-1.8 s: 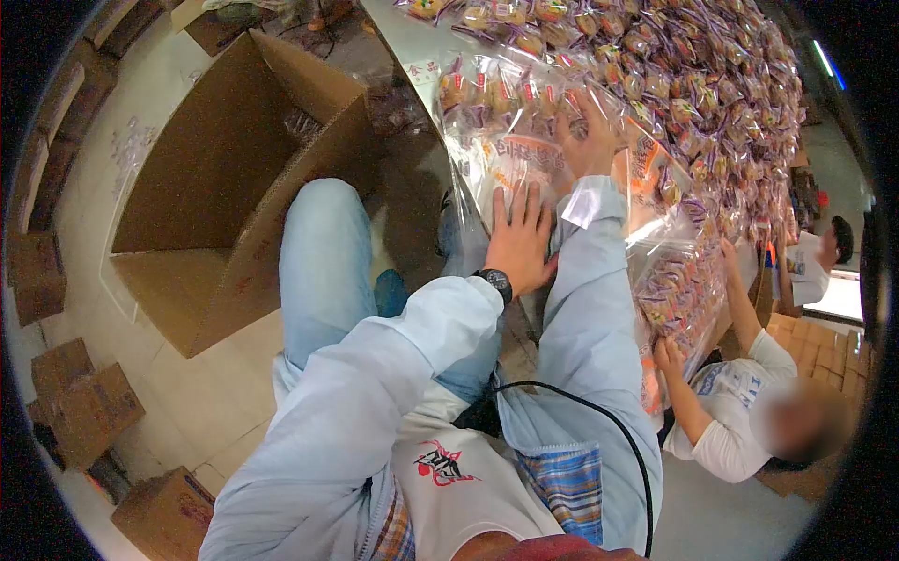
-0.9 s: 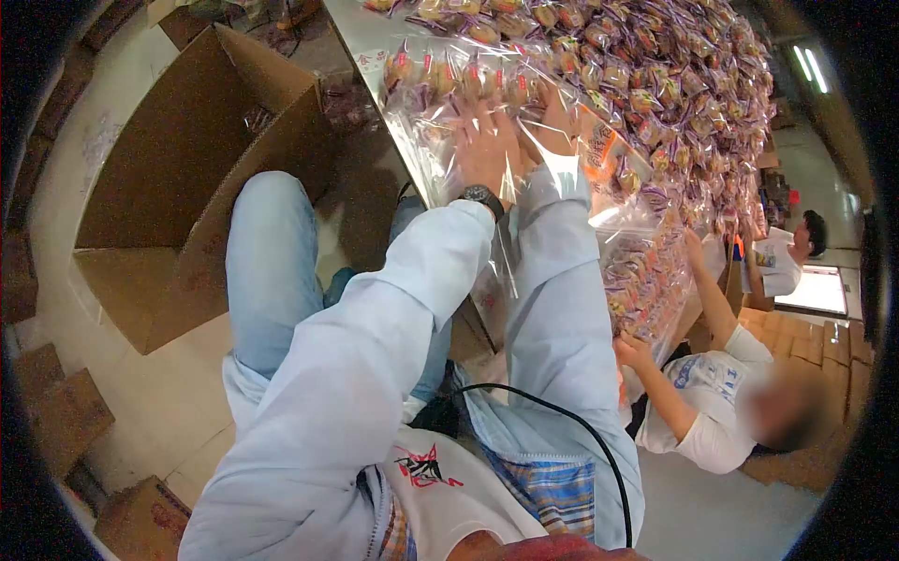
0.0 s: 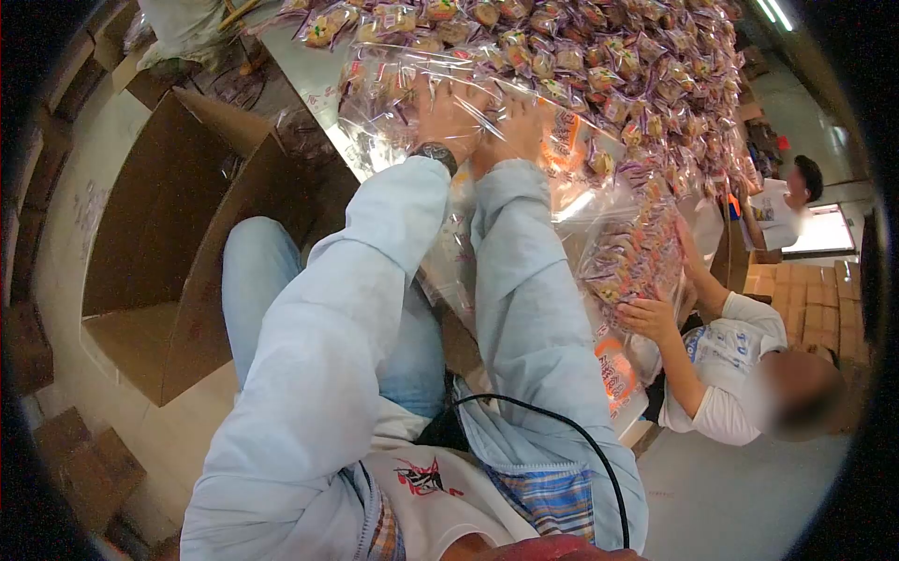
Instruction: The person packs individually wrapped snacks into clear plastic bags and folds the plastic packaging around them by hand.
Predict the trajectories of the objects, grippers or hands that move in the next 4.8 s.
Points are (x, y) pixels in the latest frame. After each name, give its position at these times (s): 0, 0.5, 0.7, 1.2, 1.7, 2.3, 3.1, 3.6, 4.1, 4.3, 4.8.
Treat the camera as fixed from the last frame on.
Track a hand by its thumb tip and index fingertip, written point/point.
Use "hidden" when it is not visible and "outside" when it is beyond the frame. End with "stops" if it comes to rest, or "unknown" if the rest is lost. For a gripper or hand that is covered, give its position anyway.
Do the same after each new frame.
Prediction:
left hand: (477, 111)/(486, 80) (484, 107)/(484, 99) (487, 107)/(488, 97) (475, 112)/(479, 90) (464, 109)/(472, 72) (458, 105)/(461, 88) (464, 109)/(470, 90) (466, 111)/(476, 90) (471, 117)/(477, 84) (490, 129)/(504, 89) (531, 153)/(534, 116)
right hand: (493, 118)/(502, 94) (493, 118)/(504, 91) (504, 113)/(512, 97) (487, 130)/(502, 90) (481, 123)/(492, 76) (475, 118)/(485, 84) (488, 123)/(511, 92) (483, 125)/(490, 99) (479, 136)/(496, 102) (487, 159)/(503, 128) (471, 185)/(476, 168)

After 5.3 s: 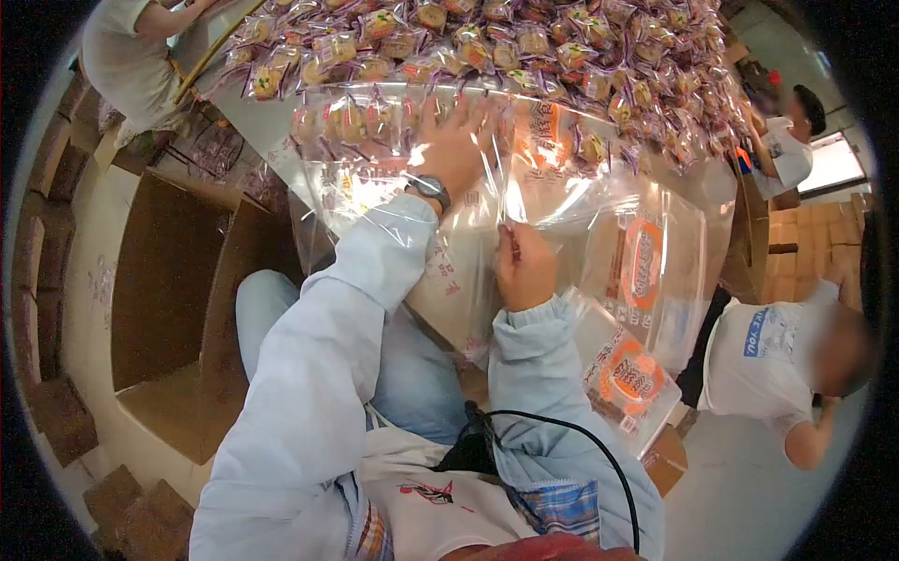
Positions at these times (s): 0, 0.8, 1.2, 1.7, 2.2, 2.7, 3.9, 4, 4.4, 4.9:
clear printed plastic bag with a row of snacks: (407, 182) (414, 189) (406, 193) (413, 194) (405, 192) (410, 197) (381, 221) (377, 223) (384, 221) (390, 222)
left hand: (491, 144)/(492, 112) (478, 154)/(478, 109) (469, 149)/(469, 121) (450, 150)/(440, 110) (396, 141)/(393, 92) (387, 166)/(373, 124) (295, 285)/(289, 276) (296, 293)/(292, 284) (292, 312)/(287, 305) (287, 307)/(283, 296)
right hand: (499, 235)/(505, 221) (501, 247)/(501, 227) (501, 248)/(503, 229) (499, 248)/(500, 229) (503, 253)/(499, 236) (518, 243)/(525, 223) (350, 214)/(343, 164) (344, 196)/(328, 150) (347, 171)/(351, 141) (341, 187)/(342, 141)

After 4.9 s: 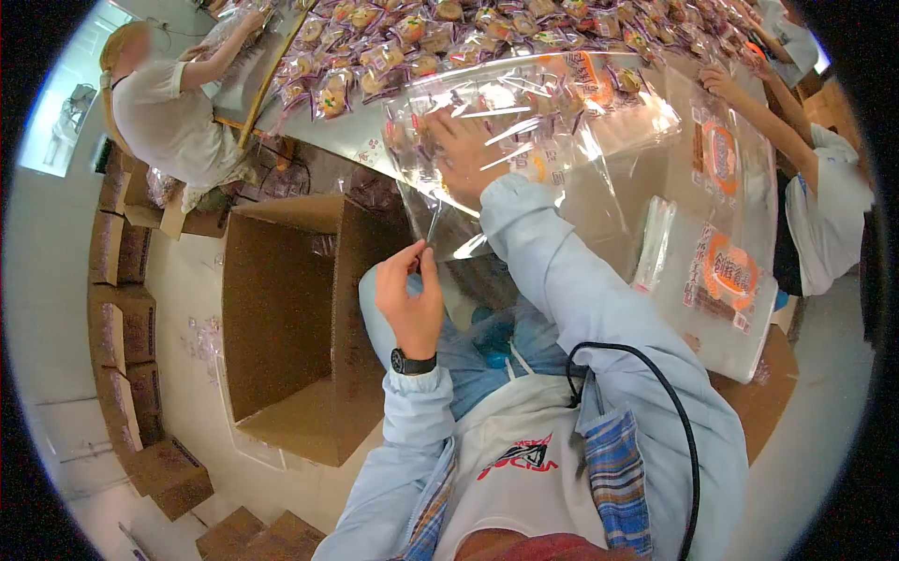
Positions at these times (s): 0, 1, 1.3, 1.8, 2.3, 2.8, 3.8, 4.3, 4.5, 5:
left hand: (425, 255)/(421, 244) (424, 257)/(420, 249) (426, 251)/(423, 241) (426, 258)/(423, 248) (432, 267)/(428, 257) (434, 268)/(430, 256) (436, 267)/(432, 256) (441, 299)/(402, 269) (406, 304)/(381, 289) (446, 301)/(400, 268)
right hand: (438, 157)/(429, 118) (433, 151)/(390, 137) (430, 152)/(396, 124) (472, 158)/(452, 119) (470, 138)/(460, 115) (495, 137)/(481, 100) (505, 132)/(507, 90) (578, 369)/(546, 337) (675, 164)/(669, 139) (598, 93)/(621, 66)

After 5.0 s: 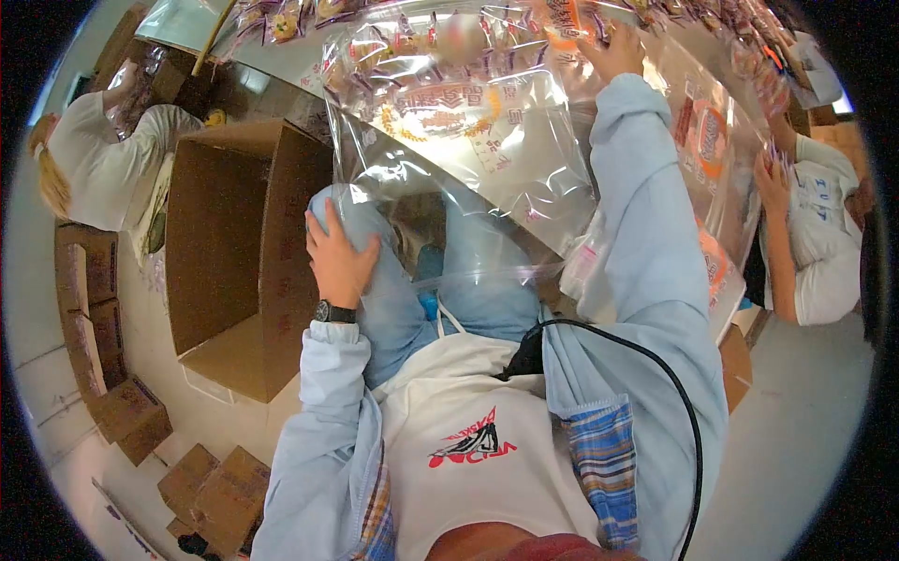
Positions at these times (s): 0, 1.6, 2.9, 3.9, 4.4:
snack in a purple-edged wrapper: (601, 32) hidden (538, 125) (416, 227) hidden

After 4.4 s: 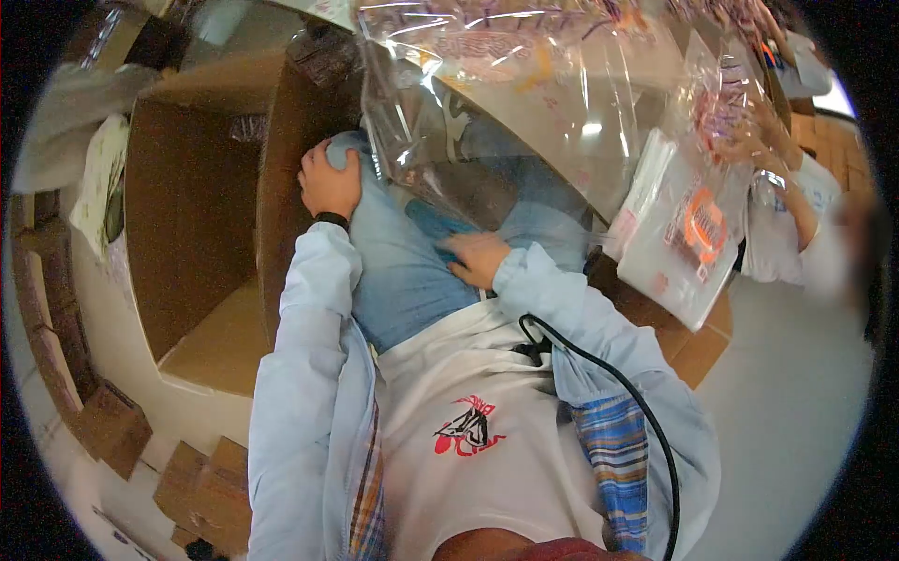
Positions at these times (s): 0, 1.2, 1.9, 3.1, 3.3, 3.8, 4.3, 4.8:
left hand: (351, 152)/(325, 141) (358, 138)/(341, 135) (357, 137)/(342, 133) (359, 132)/(345, 133) (363, 130)/(347, 131) (378, 122)/(351, 119) (385, 120)/(363, 110) (408, 112)/(382, 105)
right hand: (450, 266)/(442, 242) outside outside outside outside outside outside outside

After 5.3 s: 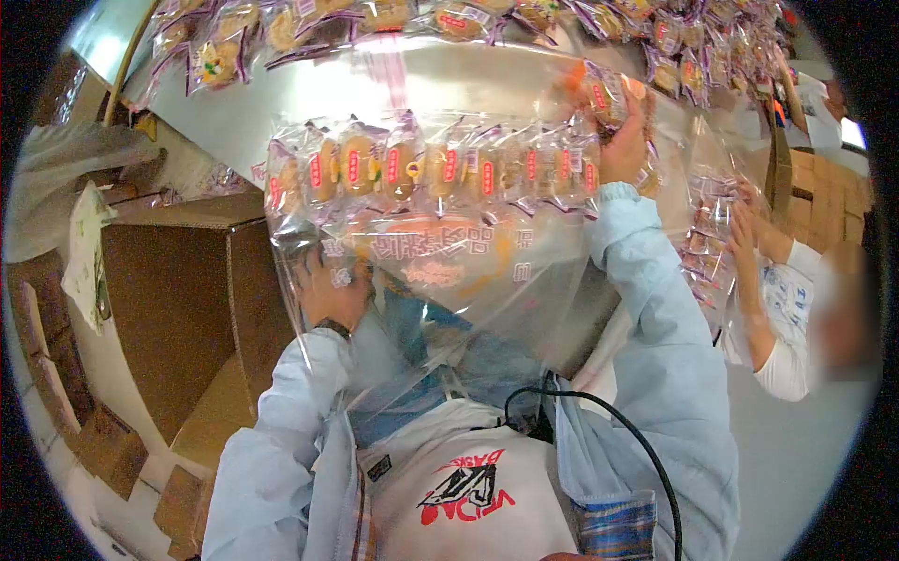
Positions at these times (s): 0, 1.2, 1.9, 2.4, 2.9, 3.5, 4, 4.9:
snack in a purple-edged wrapper: (605, 97) (605, 98) (608, 97) (609, 98) (607, 96) (605, 94) (611, 94) (553, 445)
left hand: (361, 266)/(337, 253) (356, 267)/(335, 252) (359, 268)/(330, 253) (359, 272)/(329, 249) (357, 268)/(329, 249) (359, 270)/(334, 253) (373, 263)/(354, 249) (378, 491)/(369, 489)
right hand: (580, 115)/(627, 87) (580, 113)/(626, 86) (585, 111)/(625, 90) (583, 111)/(628, 87) (583, 109)/(629, 85) (582, 111)/(628, 86) (587, 106)/(634, 87) (541, 456)/(579, 426)

